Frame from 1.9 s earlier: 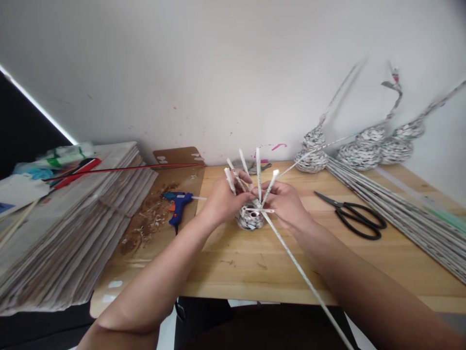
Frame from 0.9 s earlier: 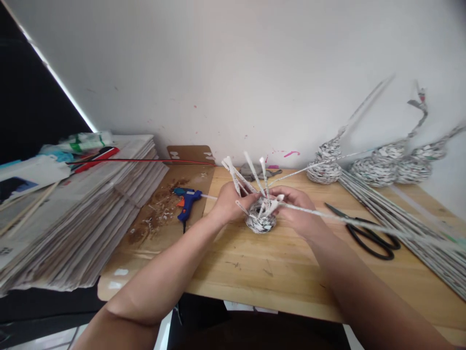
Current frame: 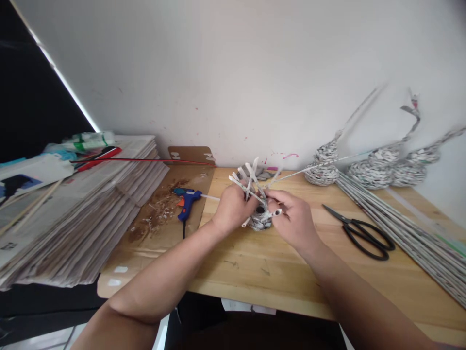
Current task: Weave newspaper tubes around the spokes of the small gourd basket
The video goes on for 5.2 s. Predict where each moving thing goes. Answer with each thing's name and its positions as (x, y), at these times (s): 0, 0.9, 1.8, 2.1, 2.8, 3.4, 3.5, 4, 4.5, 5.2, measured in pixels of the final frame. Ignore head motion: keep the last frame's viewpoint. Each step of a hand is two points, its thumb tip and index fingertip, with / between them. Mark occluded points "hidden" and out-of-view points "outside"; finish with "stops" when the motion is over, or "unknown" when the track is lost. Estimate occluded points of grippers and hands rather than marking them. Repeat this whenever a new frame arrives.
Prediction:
long newspaper weaving tube: (275, 177) (326, 162) (326, 162) (326, 162) (328, 159) (327, 171) (327, 174) (329, 175) (341, 175) (348, 181)
left hand: (257, 193)/(255, 196) (250, 191)/(254, 182) (250, 191)/(255, 187) (249, 192)/(253, 188) (262, 201)/(264, 198) (262, 202)/(269, 199) (263, 201)/(268, 198) (265, 199)/(267, 201) (268, 199)/(264, 201) (269, 204)/(265, 203)
right hand: (268, 201)/(259, 195) (266, 199)/(266, 194) (263, 200)/(258, 192) (263, 197)/(262, 193) (269, 198)/(267, 191) (281, 180)/(275, 187) (273, 186)/(273, 189) (270, 191)/(273, 192) (270, 191)/(271, 192) (271, 194)/(266, 194)

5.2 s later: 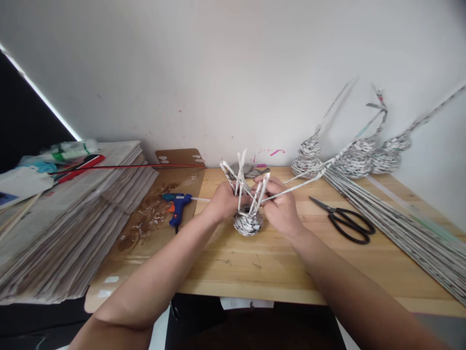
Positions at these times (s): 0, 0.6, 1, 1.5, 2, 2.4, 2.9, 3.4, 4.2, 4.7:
small woven newspaper gourd basket with spokes: (248, 221) (243, 208) (244, 210) (243, 212) (237, 210) (241, 212) (247, 214) (245, 210) (245, 212) (246, 216)
long newspaper weaving tube: (323, 172) (308, 183) (311, 179) (313, 204) (298, 190) (303, 188) (304, 183) stops
shorter newspaper weaving tube: (299, 177) (299, 177) (299, 177) (289, 196) (278, 175) (278, 175) (275, 173) (321, 215) (310, 199) (311, 192)
left hand: (256, 200)/(253, 200) (242, 187)/(244, 187) (247, 189)/(245, 189) (242, 191)/(249, 187) (238, 188)/(246, 185) (243, 191)/(251, 185) (248, 192)/(251, 183) (248, 191)/(254, 191) (244, 195)/(248, 190) (248, 214)/(257, 195)
right hand: (257, 190)/(252, 191) (259, 186)/(259, 188) (254, 186)/(255, 186) (257, 191)/(253, 187) (249, 196)/(249, 204) (251, 197)/(248, 194) (255, 184)/(259, 191) (256, 183)/(256, 187) (247, 197)/(244, 194) (252, 191)/(248, 188)

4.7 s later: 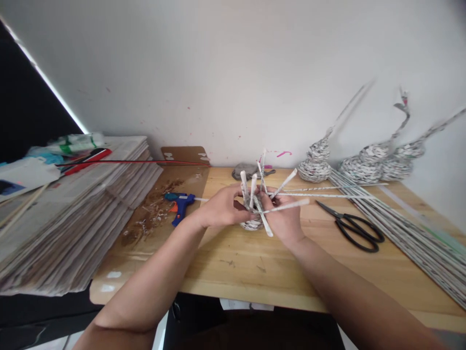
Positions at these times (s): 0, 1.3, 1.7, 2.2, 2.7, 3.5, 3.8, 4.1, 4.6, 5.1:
shorter newspaper weaving tube: (320, 196) (320, 212) (319, 197) (318, 198) (298, 180) (314, 219) (310, 217) (308, 216) (301, 196) (308, 194)
left hand: (255, 216)/(264, 197) (255, 199)/(255, 196) (258, 200)/(256, 193) (254, 199)/(252, 195) (249, 194)/(246, 191) (252, 194)/(252, 195) (252, 194)/(248, 194) (252, 200)/(254, 190) (247, 195)/(250, 186) (248, 196)/(249, 194)
right hand: (259, 192)/(255, 189) (258, 200)/(252, 194) (259, 198)/(259, 194) (254, 197)/(259, 194) (256, 194)/(257, 197) (257, 197)/(262, 202) (257, 198)/(262, 202) (254, 199)/(260, 202) (250, 198)/(251, 198) (255, 193)/(257, 195)

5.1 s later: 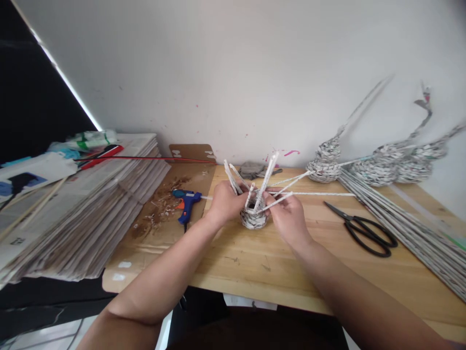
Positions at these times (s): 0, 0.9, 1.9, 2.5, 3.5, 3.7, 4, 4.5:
small woven newspaper gourd basket with spokes: (254, 215) (261, 218) (264, 219) (262, 219) (260, 221) (261, 221) (260, 222) (260, 218)
long newspaper weaving tube: (324, 168) (332, 150) (340, 230) (326, 183) (334, 196) (334, 196) (330, 202) (327, 188)
left hand: (254, 195)/(255, 192) (265, 197)/(264, 196) (261, 196)/(264, 195) (254, 199)/(260, 200) (264, 196)/(263, 191) (262, 195)/(261, 188) (260, 197)/(262, 192) (259, 197)/(259, 187)
right hand: (262, 192)/(264, 194) (271, 186)/(275, 195) (269, 186)/(271, 186) (265, 194)/(270, 187) (265, 196)/(272, 190) (265, 196)/(269, 193) (264, 198)/(270, 194) (261, 196)/(266, 199)

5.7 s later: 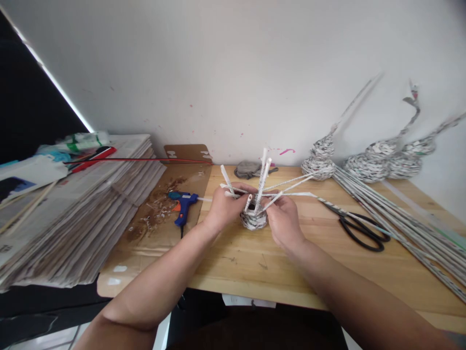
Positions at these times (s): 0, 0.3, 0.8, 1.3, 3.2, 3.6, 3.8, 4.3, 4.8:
long newspaper weaving tube: (320, 199) (323, 199) (316, 185) (314, 138) (320, 172) stops
left hand: (253, 196)/(256, 193) (255, 195)/(258, 191) (249, 192)/(251, 191) (249, 195)/(249, 194) (253, 202)/(254, 198) (254, 199)/(253, 197) (254, 198)/(251, 199) (258, 195)/(249, 197) (245, 196)/(242, 192)
right hand: (257, 196)/(260, 198) (256, 198)/(259, 199) (266, 188)/(268, 193) (279, 183)/(279, 178) (258, 198)/(257, 200) (269, 192)/(253, 202) (264, 194)/(254, 197) (261, 193)/(264, 197) (253, 197)/(253, 201)

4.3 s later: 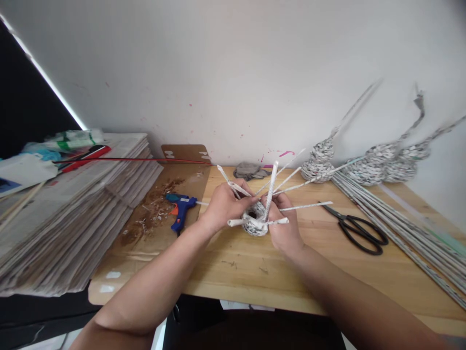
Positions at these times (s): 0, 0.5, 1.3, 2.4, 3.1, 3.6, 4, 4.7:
small woven newspaper gourd basket with spokes: (256, 221) (248, 219) (248, 229) (252, 230) (252, 233) (252, 234) (245, 228) (240, 225)
left hand: (259, 198)/(250, 200) (246, 198)/(242, 194) (242, 208)/(240, 206) (246, 205)/(243, 210) (256, 209)/(249, 206) (250, 210)/(248, 208) (236, 206)/(237, 199) (234, 208)/(241, 202)
right hand: (262, 196)/(266, 200) (254, 200)/(254, 204) (247, 208)/(246, 211) (253, 205)/(252, 204) (254, 209)/(256, 202) (258, 212)/(260, 209) (247, 211)/(250, 207) (246, 209)/(247, 208)

